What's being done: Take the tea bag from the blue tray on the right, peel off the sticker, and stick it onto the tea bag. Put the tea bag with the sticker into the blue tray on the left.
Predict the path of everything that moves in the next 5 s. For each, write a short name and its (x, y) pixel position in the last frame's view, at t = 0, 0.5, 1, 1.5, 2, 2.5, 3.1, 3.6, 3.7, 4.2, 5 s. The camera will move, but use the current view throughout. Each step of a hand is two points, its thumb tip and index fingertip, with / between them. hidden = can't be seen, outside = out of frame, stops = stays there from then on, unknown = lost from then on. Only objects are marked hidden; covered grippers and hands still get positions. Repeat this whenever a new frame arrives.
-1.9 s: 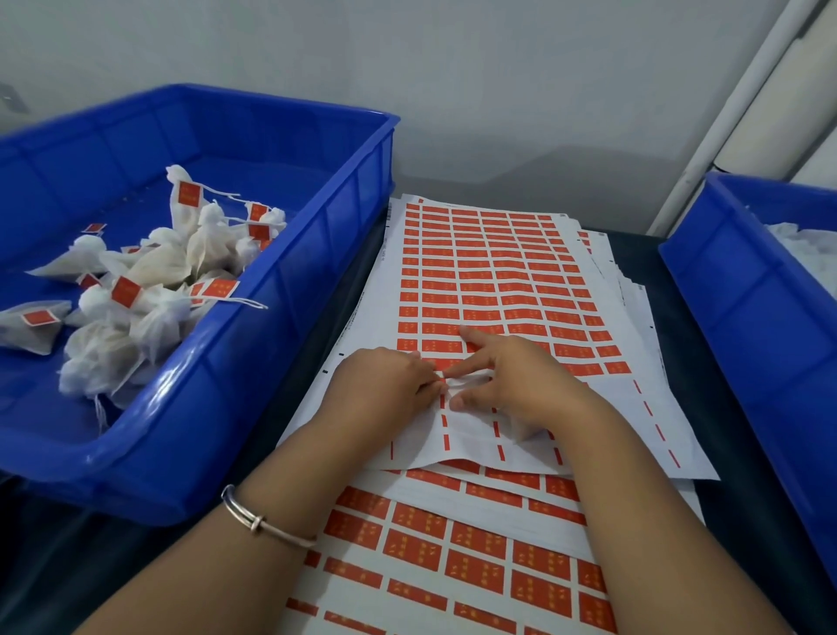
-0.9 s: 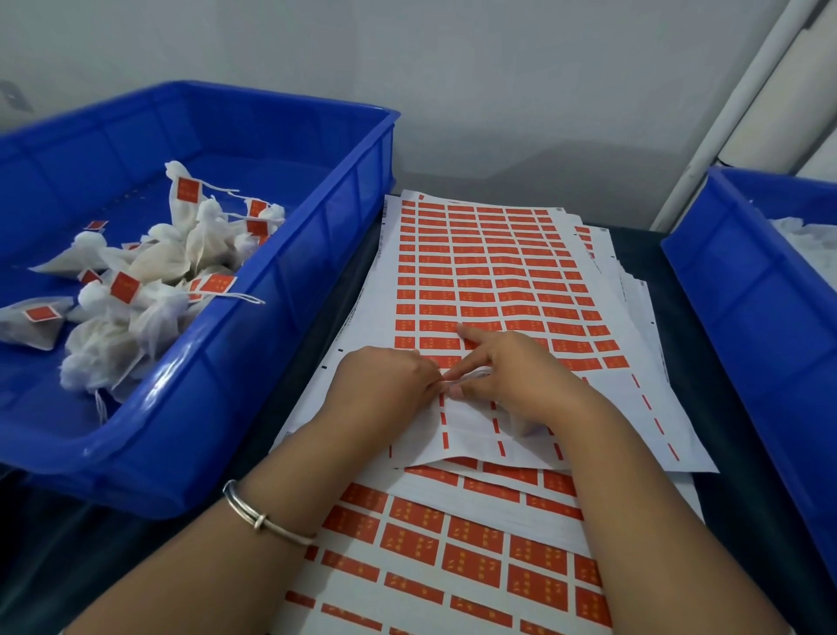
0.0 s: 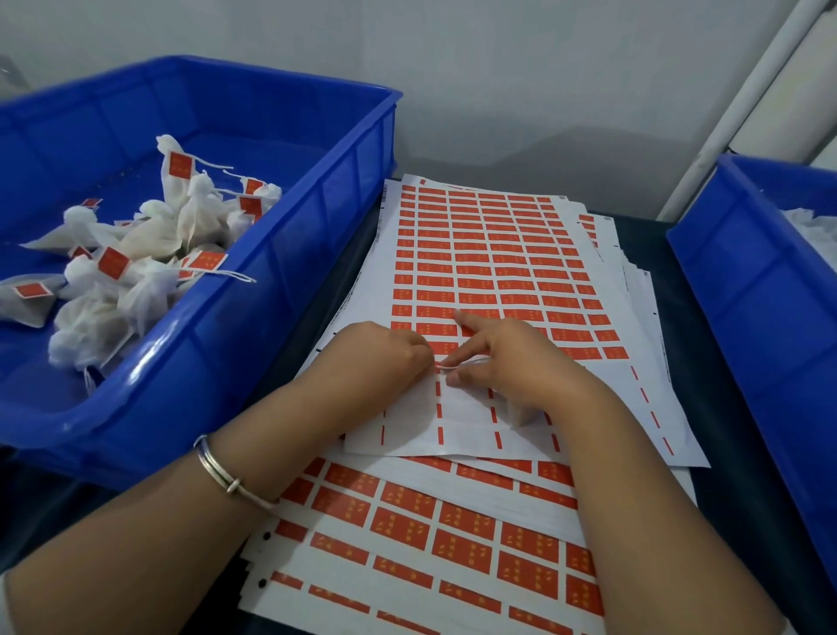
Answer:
white drawstring tea bag: (521, 411) (523, 398) (488, 362) (473, 396) (460, 373) (458, 368) (468, 362) (461, 366) (458, 366) (454, 377) (406, 271)
small red sticker: (439, 359) (431, 343) (391, 327) (461, 292) (477, 310) (478, 303) (482, 302) (483, 303) (484, 304) (493, 317) (430, 140)
left hand: (429, 384)/(451, 347) (424, 347)/(423, 336) (393, 306)/(402, 318) (440, 283)/(460, 294) (446, 300)/(470, 311) (445, 289)/(465, 297) (485, 302)/(474, 288) (479, 299)/(496, 297) (458, 288)/(483, 294) (478, 303)/(500, 310) (412, 131)/(408, 133)
right hand: (443, 372)/(436, 358) (457, 325)/(451, 330) (483, 293)/(491, 290) (464, 302)/(485, 300) (481, 274)/(484, 274) (488, 271)/(495, 269) (475, 265)/(488, 264) (477, 263)/(487, 258) (479, 261)/(491, 258) (473, 267)/(481, 266) (440, 247)/(480, 133)

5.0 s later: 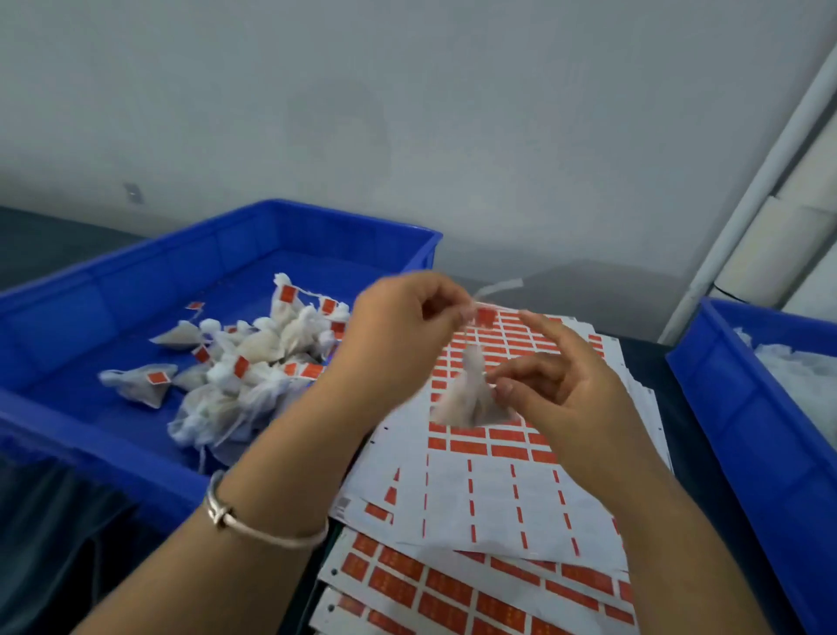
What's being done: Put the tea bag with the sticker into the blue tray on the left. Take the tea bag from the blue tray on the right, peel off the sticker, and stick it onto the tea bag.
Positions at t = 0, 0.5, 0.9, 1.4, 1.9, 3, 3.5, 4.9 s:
white drawstring tea bag: (467, 397) (329, 310) hidden hidden hidden hidden hidden hidden
white drawstring tea bag: hidden hidden hidden (796, 410) (836, 405) (539, 463) (552, 483) (541, 490)
left hand: (473, 308)/(475, 315) (332, 283)/(306, 301) (537, 374)/(522, 391) (581, 503)/(568, 456) (587, 504)/(573, 455) (515, 413)/(514, 414) (491, 398)/(493, 393) (536, 447)/(546, 461)
right hand: (489, 381)/(519, 319) (459, 435)/(467, 394) (691, 307)/(665, 297) (808, 431)/(816, 395) outside (554, 433)/(549, 425) (530, 450)/(524, 460) (511, 485)/(507, 495)

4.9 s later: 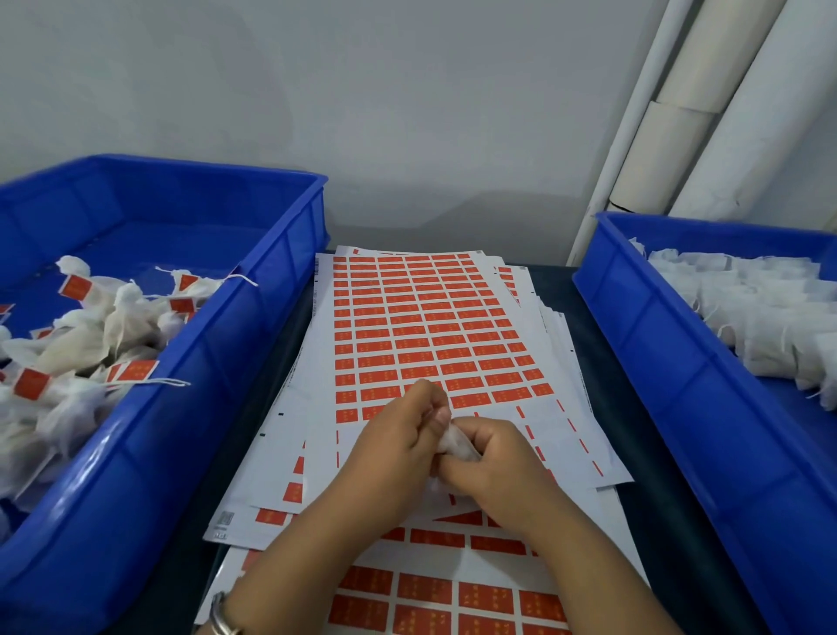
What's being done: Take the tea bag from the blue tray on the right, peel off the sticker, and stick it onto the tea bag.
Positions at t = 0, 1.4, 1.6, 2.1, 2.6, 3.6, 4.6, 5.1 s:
white drawstring tea bag: (455, 448) (457, 438) (469, 451) (476, 447) (475, 443) (610, 467) (628, 490) (619, 472)
left hand: (445, 403)/(455, 416) (446, 400)/(427, 376) (448, 407)/(441, 400) (468, 428)/(472, 412) (431, 411)/(433, 423) (475, 480)/(423, 389) (556, 420)/(538, 384) (540, 414)/(534, 394)
right hand: (423, 451)/(419, 463) (446, 410)/(441, 419) (448, 429)/(436, 415) (458, 412)/(441, 409) (450, 412)/(441, 414) (578, 371)/(587, 400) (558, 406)/(551, 398) (554, 398)/(544, 390)

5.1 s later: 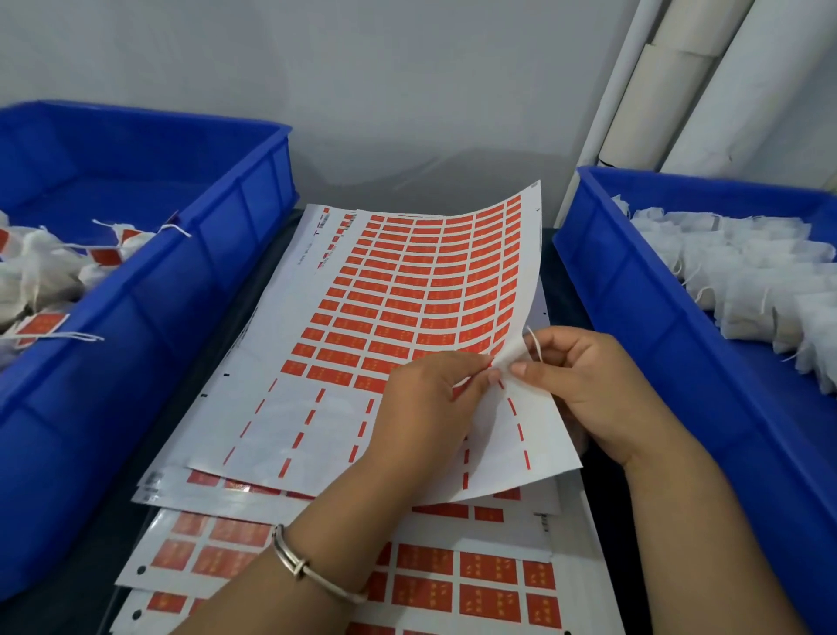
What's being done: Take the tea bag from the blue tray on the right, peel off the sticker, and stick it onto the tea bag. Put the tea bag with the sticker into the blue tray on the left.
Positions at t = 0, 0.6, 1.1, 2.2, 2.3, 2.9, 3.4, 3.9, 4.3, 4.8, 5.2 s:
white drawstring tea bag: (573, 432) (576, 431) (585, 427) (448, 449) (450, 442) (471, 428) (485, 434) (470, 424) (464, 408) (189, 174) (104, 252)
small red sticker: (468, 380) (459, 377) (450, 356) (472, 356) (476, 356) (498, 364) (520, 370) (509, 365) (485, 356) (156, 54) hidden
left hand: (496, 374)/(493, 354) (488, 364)/(490, 356) (429, 340)/(444, 351) (454, 344)/(470, 352) (459, 343)/(476, 351) (471, 353)/(488, 353) (491, 364)/(511, 364) (486, 344)/(512, 361) (483, 350)/(490, 349) (94, 41)/(69, 29) (47, 192)/(33, 196)
right hand: (511, 357)/(501, 348) (515, 358)/(506, 347) (532, 335)/(515, 343) (473, 370)/(471, 359) (492, 360)/(484, 345) (504, 335)/(511, 329) (514, 330)/(518, 323) (506, 334)/(511, 304) (481, 346)/(505, 284) (316, 349)/(305, 342) (250, 398)/(229, 386)

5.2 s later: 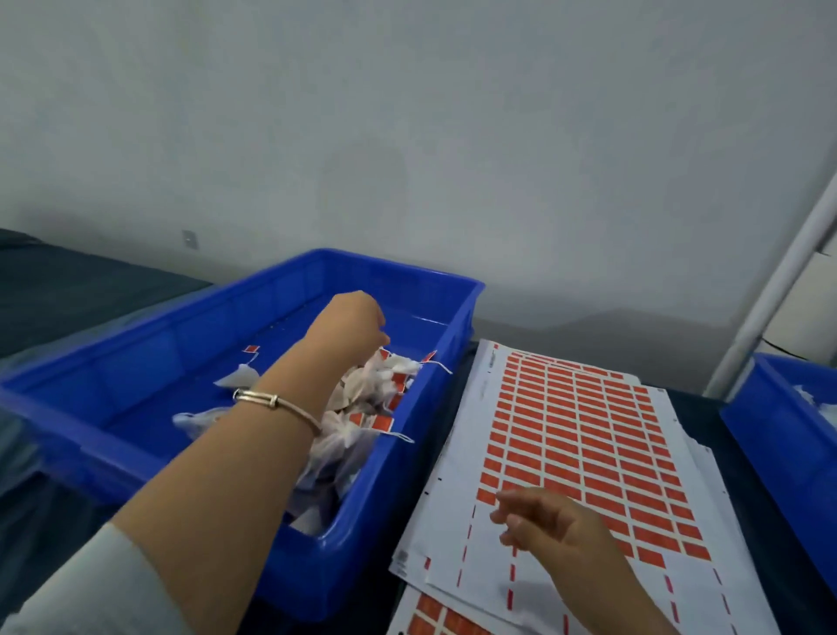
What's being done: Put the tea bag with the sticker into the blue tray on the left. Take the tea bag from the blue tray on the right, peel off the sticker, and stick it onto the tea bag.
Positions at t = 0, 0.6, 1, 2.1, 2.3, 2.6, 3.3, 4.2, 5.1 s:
white drawstring tea bag: hidden hidden outside (677, 459) (592, 490) (601, 532) (632, 586) (654, 534) (619, 553)
left hand: (383, 335)/(377, 337) (679, 569)/(671, 540) (685, 591)/(667, 538) (692, 471)/(637, 401) (599, 451)/(591, 439) (617, 481)/(615, 474) (642, 530)/(661, 549) (537, 438)/(551, 443) (614, 495)/(623, 506)
right hand: (498, 514)/(490, 500) outside outside (669, 440)/(687, 437) (606, 454)/(605, 451) (620, 458)/(610, 454) (650, 480)/(624, 483) (647, 509)/(631, 499) (587, 538)/(576, 533)

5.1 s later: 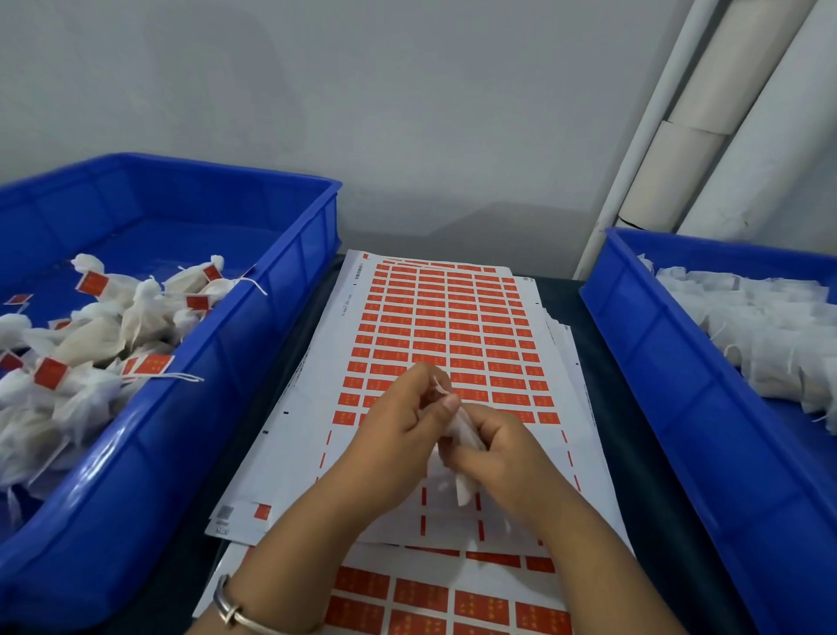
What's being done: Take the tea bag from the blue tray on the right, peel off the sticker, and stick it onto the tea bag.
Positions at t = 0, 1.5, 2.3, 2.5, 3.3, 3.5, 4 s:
white drawstring tea bag: (462, 448) (470, 444) (482, 427) (492, 438) (609, 486) (606, 494) (621, 499)
left hand: (455, 390)/(462, 400) (442, 399)/(451, 390) (434, 387)/(433, 376) (406, 362)/(402, 346) (523, 461)/(478, 385) (522, 462)/(476, 386) (521, 471)/(477, 394)
right hand: (434, 439)/(421, 438) (453, 423)/(432, 401) (460, 407)/(447, 395) (465, 417)/(449, 395) (558, 401)/(562, 421) (553, 412)/(569, 410) (565, 418)/(576, 431)

